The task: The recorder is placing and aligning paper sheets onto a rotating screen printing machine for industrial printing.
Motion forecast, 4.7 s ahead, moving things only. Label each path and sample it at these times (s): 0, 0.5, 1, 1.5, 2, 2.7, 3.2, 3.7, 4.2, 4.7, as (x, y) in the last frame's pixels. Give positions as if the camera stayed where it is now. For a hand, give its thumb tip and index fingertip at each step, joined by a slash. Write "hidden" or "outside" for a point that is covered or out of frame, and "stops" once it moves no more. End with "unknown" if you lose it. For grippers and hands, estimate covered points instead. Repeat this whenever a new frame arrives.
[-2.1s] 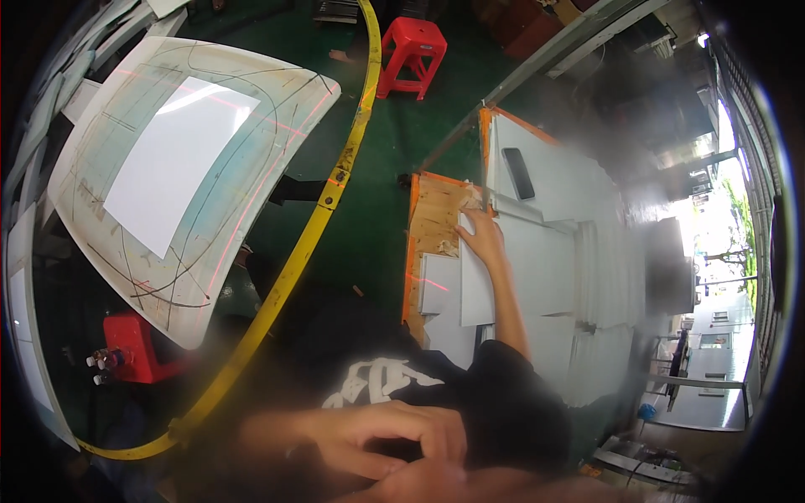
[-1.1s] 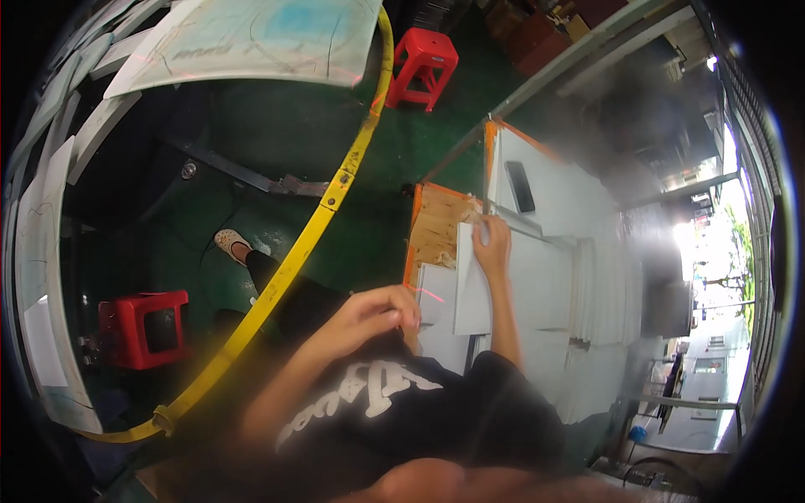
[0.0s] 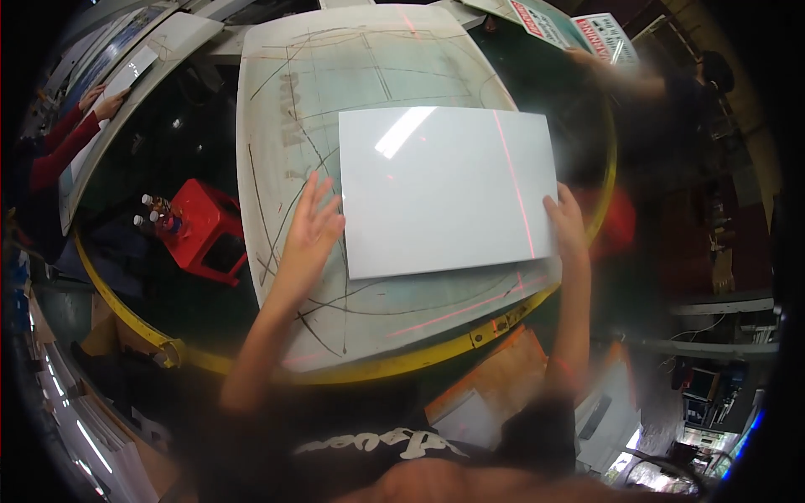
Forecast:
glossy white sheet: (449, 190) (406, 174) (405, 179) (402, 181) (399, 182) (398, 184) (399, 187) (398, 188) (394, 187) (411, 205)
left hand: (338, 214)/(335, 185) (323, 280)/(321, 253) (321, 280)/(318, 256) (320, 280)/(317, 259) (320, 280)/(317, 261) (318, 279)/(317, 261) (318, 279)/(316, 260) (317, 277)/(315, 261) (316, 277)/(315, 259) (312, 320)/(313, 294)
right hand: (545, 196)/(545, 181) (509, 168)/(510, 157) (506, 167)/(506, 158) (503, 165)/(504, 154) (500, 164)/(504, 150) (499, 169)/(509, 149) (495, 174)/(506, 153) (496, 175)/(505, 154) (493, 174)/(501, 149) (543, 283)/(567, 254)

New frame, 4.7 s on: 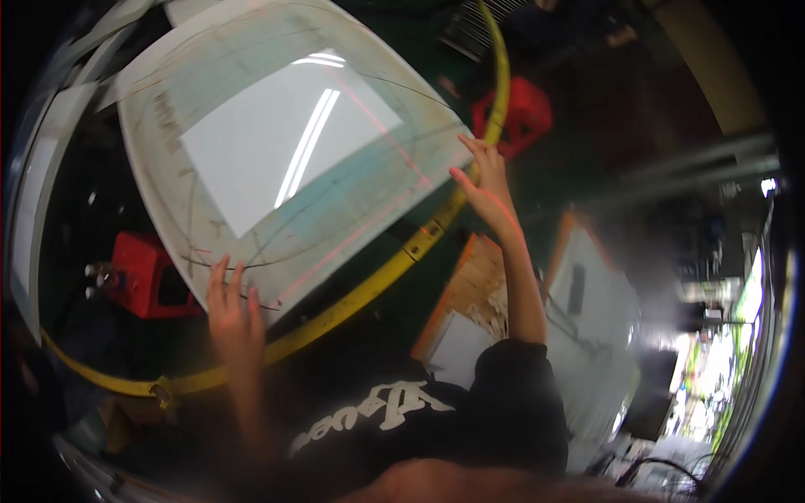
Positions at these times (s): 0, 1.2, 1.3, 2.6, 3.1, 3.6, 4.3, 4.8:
glossy white sheet: hidden (569, 372) (570, 379) (355, 286) (384, 127) (315, 165) (285, 185) (312, 176)
left hand: (249, 291)/(239, 265) (329, 331)/(335, 311) (356, 335)/(366, 316) (264, 329)/(269, 301) (263, 280)/(253, 256) (255, 303)/(243, 284) (264, 304)/(249, 286) unknown
right hand: (453, 173)/(464, 138) (541, 311)/(546, 311) (543, 318)/(548, 319) (500, 247)/(496, 219) (488, 122)/(482, 109) (412, 114)/(411, 102) (408, 121)/(406, 109) (405, 119)/(404, 107)

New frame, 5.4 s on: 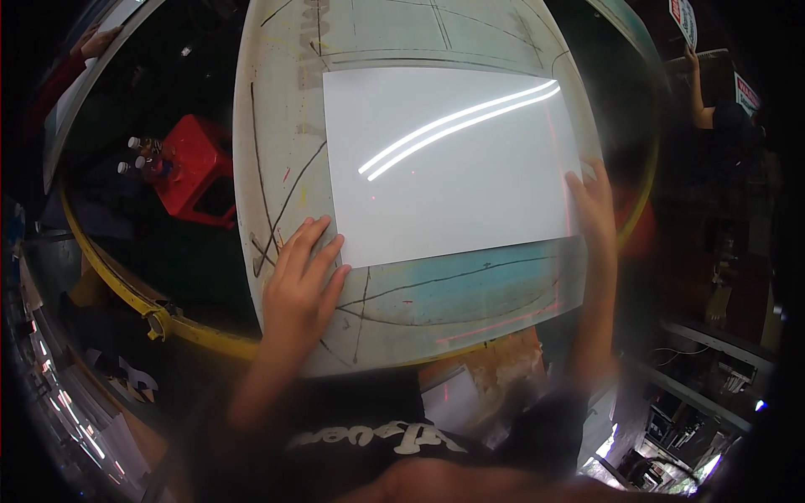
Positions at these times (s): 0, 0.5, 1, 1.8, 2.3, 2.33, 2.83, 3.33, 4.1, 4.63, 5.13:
right hand: (567, 172)/(574, 154) (565, 173)/(573, 155) (566, 172)/(574, 153) (555, 173)/(567, 150) (551, 173)/(564, 152) (551, 173)/(564, 152) (548, 172)/(559, 143) (545, 338)/(571, 321) (513, 407)/(529, 400) stops

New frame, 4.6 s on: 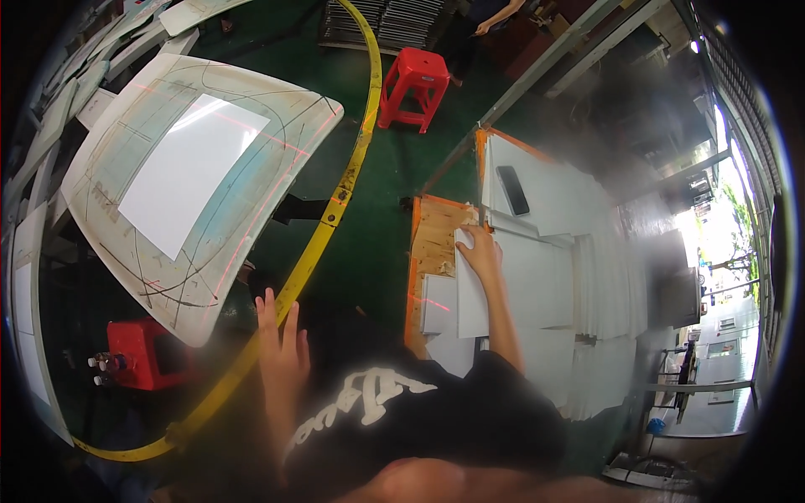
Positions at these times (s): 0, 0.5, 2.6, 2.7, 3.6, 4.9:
glossy white sheet: (513, 283) (513, 283) (209, 159) (208, 160) (199, 165) (192, 167)
left hand: (297, 333)/(296, 302) (303, 326)/(303, 295) (183, 263)/(171, 249) stops
right hand: (457, 245)/(462, 228) (461, 242)/(466, 226) (260, 90)/(261, 79) (257, 91)/(259, 80) (252, 96)/(252, 85) (253, 103)/(250, 89)

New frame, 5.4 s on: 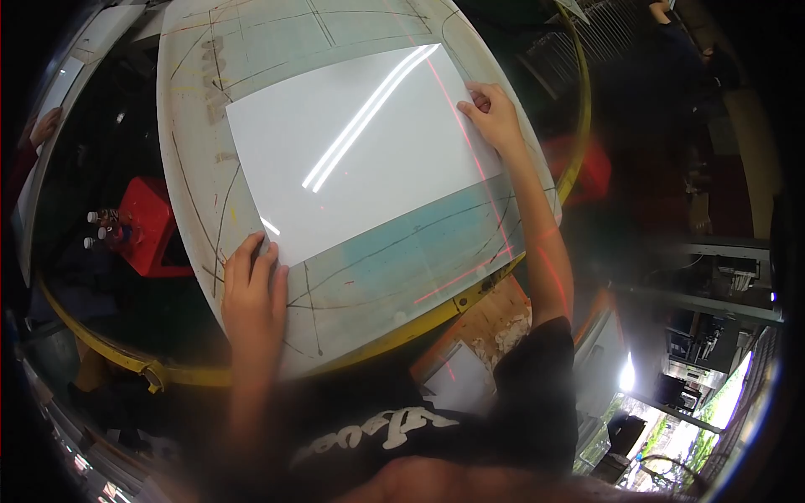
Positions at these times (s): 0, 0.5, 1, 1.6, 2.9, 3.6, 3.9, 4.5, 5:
glossy white sheet: (360, 150) (359, 150) (357, 151) (358, 141) (31, 184) stops
glossy white sheet: hidden hidden hidden hidden hidden (446, 335) (413, 267) (416, 135) (385, 120)
right hand: (458, 107)/(465, 86) (458, 107)/(465, 87) (457, 109)/(465, 88) (449, 102)/(448, 78) (531, 334)/(544, 343) (529, 380)/(564, 359) (577, 270)/(614, 240) (534, 150)/(542, 126) (479, 101)/(480, 83)

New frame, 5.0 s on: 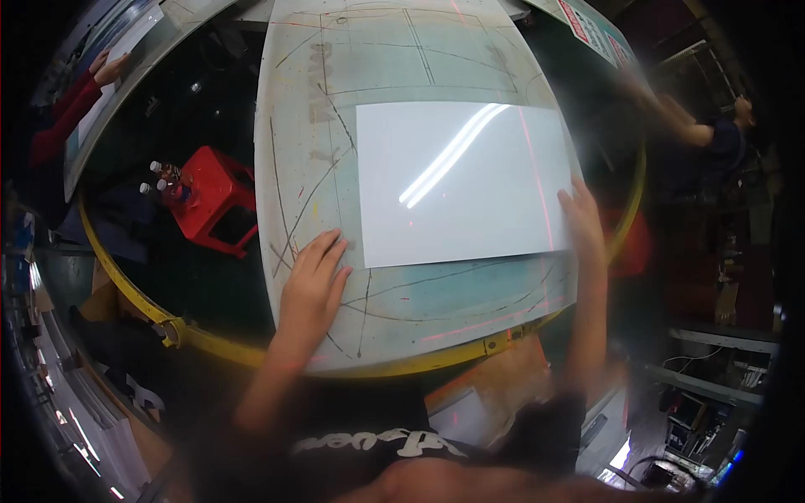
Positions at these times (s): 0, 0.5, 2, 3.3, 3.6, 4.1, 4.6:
glossy white sheet: (465, 182) (443, 182) (440, 183) (435, 185) (436, 184) (444, 183) (462, 189)
left hand: (344, 271)/(345, 243) (343, 273)/(342, 249) (342, 272)/(342, 253) (339, 270)/(338, 252) (341, 268)/(340, 252) (339, 266)/(341, 249) (348, 346)/(362, 338)
right hand: (558, 191)/(562, 173) (542, 179)/(545, 161) (540, 177)/(544, 159) (530, 182)/(540, 157) (531, 181)/(540, 158) (529, 183)/(538, 158) (587, 366)/(612, 362)

